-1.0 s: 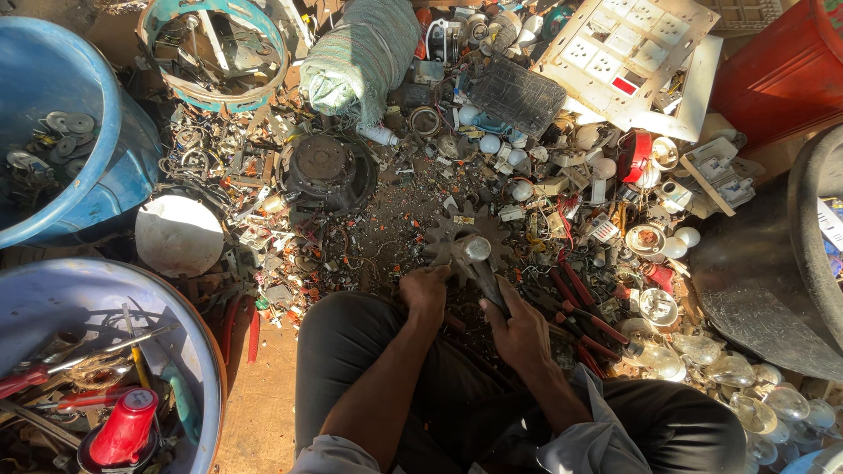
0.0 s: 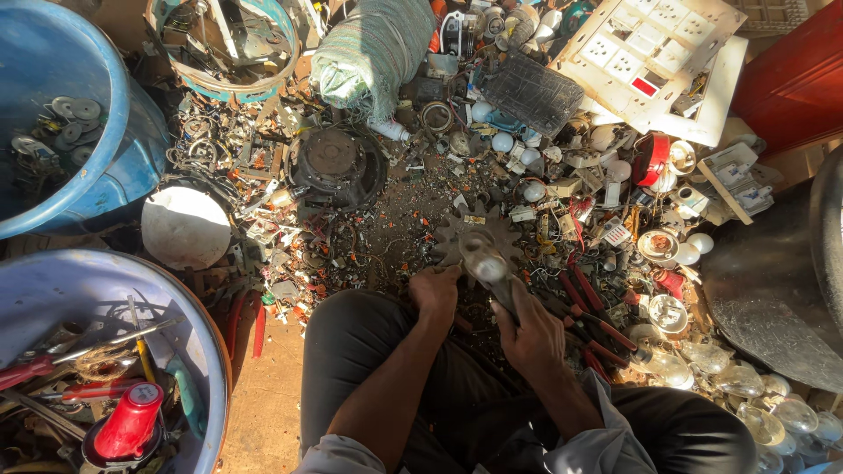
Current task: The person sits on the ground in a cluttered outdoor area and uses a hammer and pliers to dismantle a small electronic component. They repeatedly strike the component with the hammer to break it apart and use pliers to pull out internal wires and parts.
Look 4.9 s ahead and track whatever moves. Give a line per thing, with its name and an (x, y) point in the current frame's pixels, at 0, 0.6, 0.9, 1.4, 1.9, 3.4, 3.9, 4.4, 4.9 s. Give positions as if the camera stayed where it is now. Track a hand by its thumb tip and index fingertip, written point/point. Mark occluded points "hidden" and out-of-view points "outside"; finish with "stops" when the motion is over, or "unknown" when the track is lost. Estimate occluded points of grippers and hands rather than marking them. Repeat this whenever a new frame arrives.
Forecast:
metal hammer: (498, 283) (486, 283) (520, 284) (515, 303) (512, 302) (525, 310) stops
pliers with red and black handles: (595, 332) (595, 332) (595, 332) (595, 332) (595, 332) (626, 348) (598, 318) (486, 351) (483, 348)
small electronic component: (456, 267) (454, 273) (457, 264) (457, 268) (455, 263) (493, 331) (480, 300) (460, 289) (458, 289)
left hand: (456, 270)/(453, 275) (458, 268)/(454, 273) (457, 269)/(453, 274) (456, 268)/(453, 270) (457, 264)/(456, 265) (487, 315)/(495, 320) (467, 292)/(477, 292) (447, 283)/(456, 285) (446, 283)/(456, 284)
right hand: (493, 301)/(510, 271) (494, 307)/(509, 278) (502, 307)/(520, 275) (510, 310)/(506, 305) (501, 307)/(516, 297) (587, 323)/(592, 316) (602, 330)/(604, 352) (483, 391)/(473, 351) (476, 382)/(478, 370)

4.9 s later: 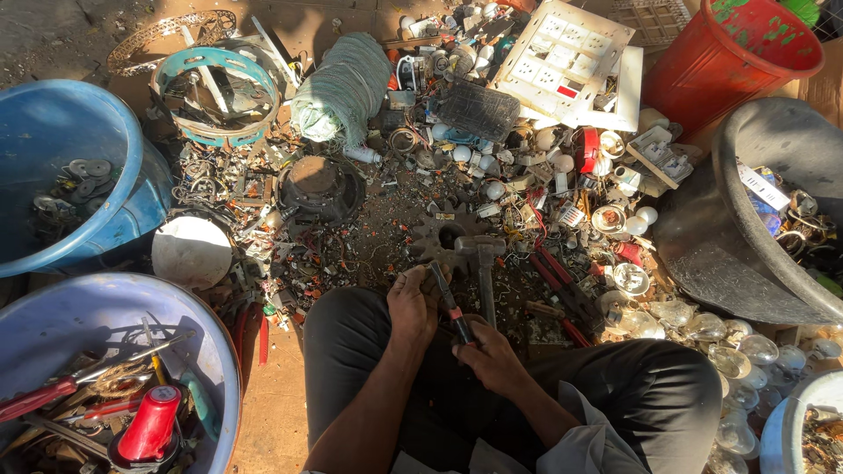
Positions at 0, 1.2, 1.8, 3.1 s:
pliers with red and black handles: (456, 313) (457, 315) (459, 316) (484, 280)
small electronic component: (429, 270) (434, 267) (432, 269) (471, 300)
left hand: (418, 267)/(427, 267) (426, 270)/(436, 263) (423, 268)/(436, 266) (474, 299)/(485, 296)
right hand: (456, 348)/(457, 340) (453, 350)/(470, 351) (460, 350)/(460, 343) (483, 313)/(489, 299)

